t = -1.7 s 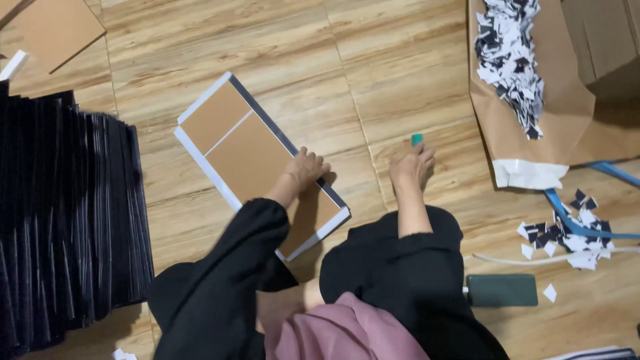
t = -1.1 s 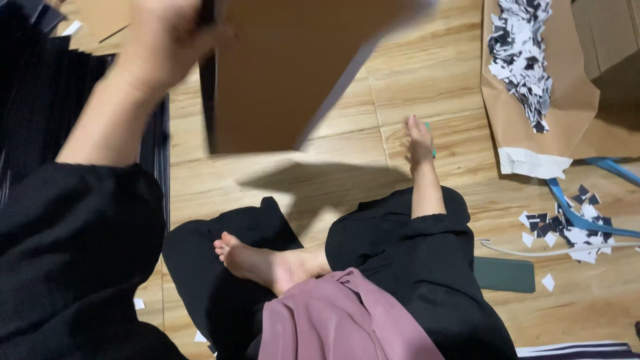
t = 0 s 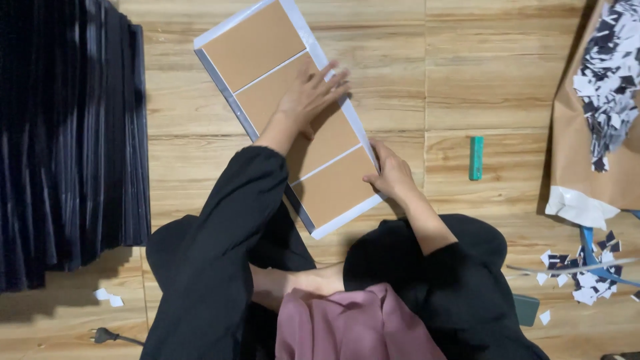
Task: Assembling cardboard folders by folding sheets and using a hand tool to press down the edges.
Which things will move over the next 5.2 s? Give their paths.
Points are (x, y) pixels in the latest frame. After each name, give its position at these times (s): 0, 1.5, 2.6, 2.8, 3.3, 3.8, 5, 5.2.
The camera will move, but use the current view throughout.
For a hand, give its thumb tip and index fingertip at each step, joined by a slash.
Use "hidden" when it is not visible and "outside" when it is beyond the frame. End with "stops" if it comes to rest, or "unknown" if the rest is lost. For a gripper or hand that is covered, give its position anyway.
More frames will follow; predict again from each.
brown cardboard folder with black edging: (292, 113) (275, 122) (278, 125) (276, 122) (278, 122) (278, 122) (273, 118) (275, 125)
small green hand tool: (476, 158) (352, 187) (302, 37) (286, 41) (273, 26) (278, 49) (323, 116) (328, 123)
left hand: (307, 137)/(350, 84) (309, 138)/(324, 116) (311, 136)/(319, 115) (308, 131)/(316, 110) (307, 133)/(313, 110) (308, 133)/(317, 112) (302, 129)/(309, 93) (299, 131)/(306, 97)
right hand: (364, 180)/(371, 142) (365, 203)/(353, 186) (307, 55)/(307, 40) (297, 59)/(291, 40) (285, 36)/(275, 21) (289, 60)/(283, 48) (329, 124)/(323, 113) (339, 133)/(337, 124)

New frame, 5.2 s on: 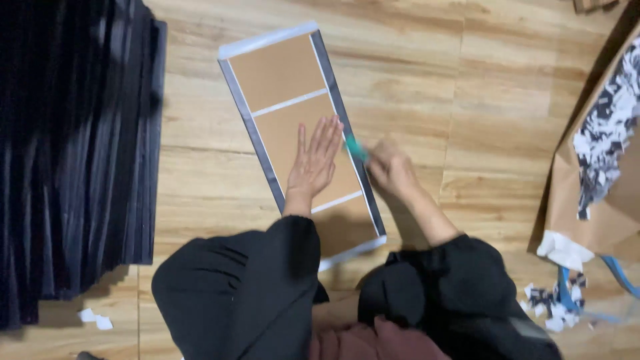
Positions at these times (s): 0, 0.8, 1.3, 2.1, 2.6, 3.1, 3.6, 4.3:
brown cardboard folder with black edging: (303, 149) (307, 139) (310, 133) (306, 129) (311, 134) (314, 131) (335, 124) (361, 124)
small green hand tool: (357, 151) (419, 160) (367, 142) (376, 190) (381, 206) (497, 215) stops
left hand: (327, 157)/(341, 125) (353, 179)/(370, 160) (343, 160)/(362, 132) (336, 156)/(357, 136) (338, 161)/(357, 135) (294, 175)/(272, 163) (293, 164)/(290, 153) (312, 173)/(307, 163)
right hand: (369, 163)/(367, 154) (415, 175)/(429, 162) (376, 156)/(371, 142) (386, 208)/(384, 195) (392, 225)/(391, 211) (426, 192)/(427, 184) (408, 189)/(408, 185) (402, 211)/(403, 206)

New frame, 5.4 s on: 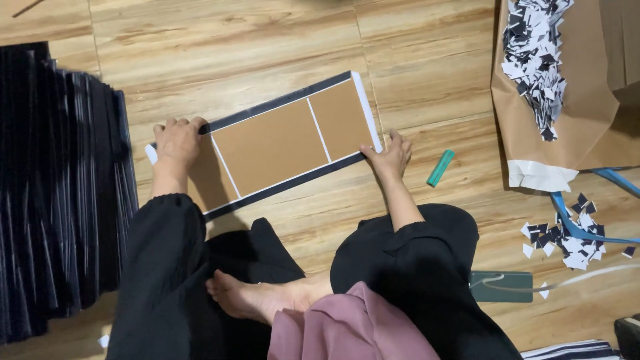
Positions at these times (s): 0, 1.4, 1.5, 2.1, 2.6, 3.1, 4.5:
brown cardboard folder with black edging: (270, 148) (251, 177) (249, 176) (249, 174) (248, 177) (246, 181) (245, 186)
small green hand tool: (440, 168) (440, 168) (440, 168) (451, 162) (435, 181) (333, 128) (333, 134)
left hand: (198, 136)/(204, 123) (322, 169)/(351, 141) (328, 162)/(355, 145) (326, 174)/(346, 147) (334, 186)/(336, 153) (331, 183)/(333, 158) (319, 179)/(320, 149)
right hand: (359, 148)/(390, 132) (352, 177)/(351, 159) (348, 180)/(348, 166) (437, 178)/(423, 163) (437, 178)/(433, 174) (332, 135)/(336, 127) (331, 146)/(331, 120)

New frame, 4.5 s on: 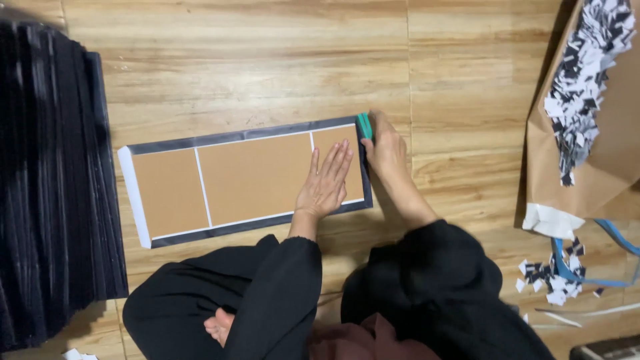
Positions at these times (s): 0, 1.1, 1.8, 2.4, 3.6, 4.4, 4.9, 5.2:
brown cardboard folder with black edging: (252, 181) (255, 178) (251, 175) (251, 177) (232, 184) outside (295, 180) (288, 197)
small green hand tool: (366, 129) (371, 155) (363, 175) (378, 111) (434, 175) (450, 173) (459, 172) (459, 172)
left hand: (342, 181)/(352, 150) (339, 178)/(350, 146) (337, 176)/(349, 143) (334, 176)/(346, 143) (332, 171)/(335, 173) outside (193, 173)/(160, 161) (335, 197)/(314, 163)
right hand: (362, 144)/(370, 113) (368, 168)/(374, 154) (365, 188)/(366, 176) (373, 127)/(389, 107) (422, 187)/(454, 170) (565, 194)/(510, 162) (415, 168)/(405, 161) (383, 193)/(397, 163)

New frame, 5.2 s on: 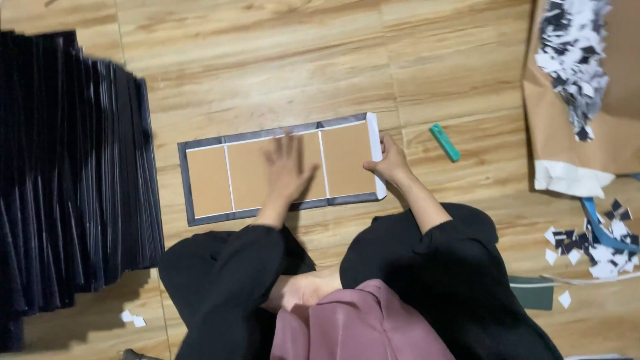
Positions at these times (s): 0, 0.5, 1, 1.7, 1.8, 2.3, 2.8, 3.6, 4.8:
brown cardboard folder with black edging: (280, 169) (271, 161) (262, 166) (260, 172) stops
small green hand tool: (445, 142) (445, 142) (445, 142) (445, 142) (427, 154) (341, 119) (348, 168) (342, 119) (349, 174)
left hand: (317, 166)/(298, 138) (340, 186)/(328, 124) (341, 184)/(334, 122) (336, 188)/(342, 130) (336, 190)/(341, 132) (332, 188)/(337, 133) (333, 186)/(337, 131) stops
right hand: (365, 166)/(376, 140) (357, 128)/(364, 121) (345, 153)/(352, 133) (385, 168)/(387, 160) (415, 158)/(426, 146) (344, 128)/(343, 115) (352, 179)/(349, 165) (341, 127)/(341, 109) (354, 186)/(346, 168)

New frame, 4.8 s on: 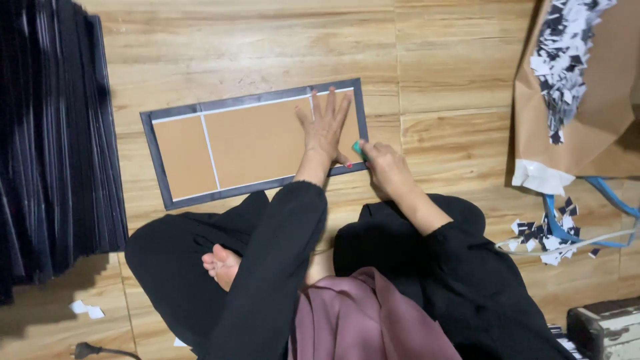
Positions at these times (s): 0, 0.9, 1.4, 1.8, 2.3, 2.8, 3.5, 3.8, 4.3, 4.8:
brown cardboard folder with black edging: (257, 145) (288, 132) (293, 103) (291, 109) (288, 108) stops
small green hand tool: (361, 151) (377, 81) (371, 154) (357, 144) (352, 158) (306, 61) (303, 32) (309, 61) (318, 99) (209, 68)
left hand: (345, 164)/(349, 95) (305, 184)/(273, 120) (284, 127)/(288, 89) (304, 159)/(288, 129) (303, 158)/(287, 129) (301, 158)/(284, 127) (300, 156)/(282, 124) (302, 157)/(284, 125) (301, 157)/(283, 126) (300, 157)/(279, 131)
right hand: (367, 165)/(360, 145) (378, 90)/(379, 78) (370, 167)/(374, 141) (359, 155)/(357, 138) (359, 160)/(351, 155) (315, 70)/(310, 61) (315, 46)/(307, 34) (322, 72)/(318, 64) (324, 107)/(326, 105) (230, 79)/(216, 68)

